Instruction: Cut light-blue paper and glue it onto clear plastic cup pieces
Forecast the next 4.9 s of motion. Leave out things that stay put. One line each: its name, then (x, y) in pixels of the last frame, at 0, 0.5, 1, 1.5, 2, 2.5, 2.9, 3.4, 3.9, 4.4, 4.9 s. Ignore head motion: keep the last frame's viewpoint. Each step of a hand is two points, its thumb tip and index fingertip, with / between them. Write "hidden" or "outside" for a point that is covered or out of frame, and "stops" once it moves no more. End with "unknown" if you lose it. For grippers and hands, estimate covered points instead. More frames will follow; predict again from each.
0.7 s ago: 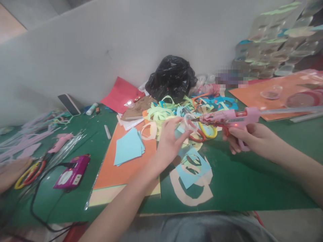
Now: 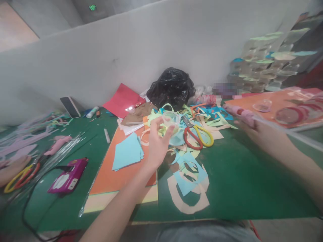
pink hot glue gun: (245, 116) (240, 120) (234, 123) stops
clear plastic cup piece: (167, 126) (165, 126) (166, 124) (166, 130) (173, 131) (176, 132) stops
light-blue paper piece: (178, 137) (178, 137) (178, 137) (194, 127) (189, 124) (186, 126) (186, 125) (186, 124) (185, 124) (185, 124) (185, 128)
left hand: (172, 125)/(167, 120) (170, 124)/(164, 120) (169, 123)/(163, 120) (171, 124)/(165, 122) (180, 132)/(173, 124) (182, 135)/(176, 126) (183, 135)/(176, 125) (183, 135)/(176, 126) (182, 135)/(176, 127) (184, 135)/(178, 127) (180, 137)/(177, 126)

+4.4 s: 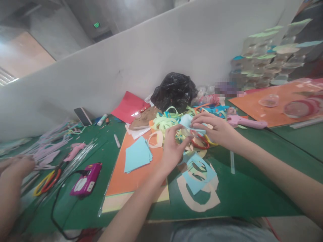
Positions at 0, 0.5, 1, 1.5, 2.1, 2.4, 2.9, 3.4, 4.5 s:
clear plastic cup piece: (184, 134) (182, 134) (181, 134) (187, 132) (189, 133) (190, 133) (190, 133) (189, 135) (193, 136)
light-blue paper piece: (190, 124) (190, 128) (187, 129) (192, 129) (194, 131) (194, 132) (194, 132) (194, 133) (197, 134)
left hand: (190, 136)/(184, 128) (186, 138)/(183, 127) (186, 137)/(182, 128) (194, 138)/(185, 129) (196, 140)/(188, 129) (197, 141)/(188, 130) (197, 141)/(189, 131) (197, 141)/(189, 131) (197, 143)/(193, 130)
right hand: (193, 125)/(192, 129) (190, 133)/(185, 121) (187, 140)/(184, 116) (195, 128)/(184, 118) (196, 121)/(188, 127) (197, 122)/(191, 129) (197, 122)/(187, 127) (196, 122)/(189, 129) (199, 120)/(185, 126)

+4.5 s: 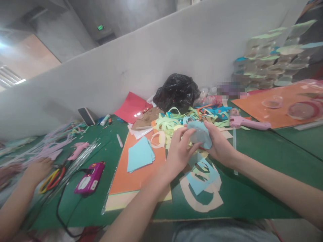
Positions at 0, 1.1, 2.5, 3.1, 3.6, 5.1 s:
clear plastic cup piece: (196, 136) (207, 141) (208, 141) (208, 142) (208, 142) (202, 140)
light-blue paper piece: (200, 134) (212, 142) (212, 143) (212, 143) (213, 143) (207, 139)
left hand: (200, 143)/(196, 130) (207, 150)/(209, 143) (207, 150)/(210, 143) (206, 152)/(210, 144) (207, 153)/(211, 145) (202, 149)/(206, 140)
right hand: (202, 120)/(188, 126) (206, 113)/(187, 119) (205, 115)/(186, 120) (202, 117)/(185, 121) (202, 116)/(183, 123) (195, 123)/(183, 125)

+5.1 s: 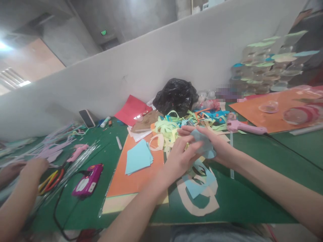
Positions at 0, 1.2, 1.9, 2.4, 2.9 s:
clear plastic cup piece: (199, 143) (174, 134) (178, 138) (179, 137) (171, 133)
light-blue paper piece: (203, 143) (178, 126) (181, 131) (181, 130) (172, 126)
red and yellow scissors: hidden (199, 139) (202, 135) (202, 135) (207, 120)
left hand: (199, 153)/(203, 144) (182, 134)/(169, 123) (183, 140)/(175, 127) (181, 142)/(176, 131) (175, 133)/(165, 127)
right hand: (193, 127)/(181, 128) (199, 140)/(206, 137) (200, 132)/(202, 128) (195, 135)/(206, 139) (206, 117)/(210, 127)

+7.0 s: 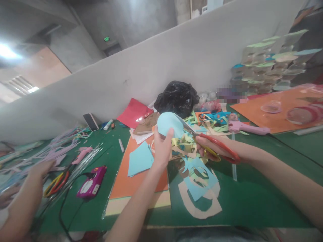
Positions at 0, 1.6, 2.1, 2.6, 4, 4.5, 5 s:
light-blue paper piece: (170, 125) (171, 126) (173, 127) (177, 129) stops
left hand: (171, 128)/(166, 122) (176, 129)/(171, 123) (176, 130)/(170, 124) (183, 132)/(173, 124) (180, 132)/(175, 126) (183, 133)/(175, 126) (179, 131)/(174, 126)

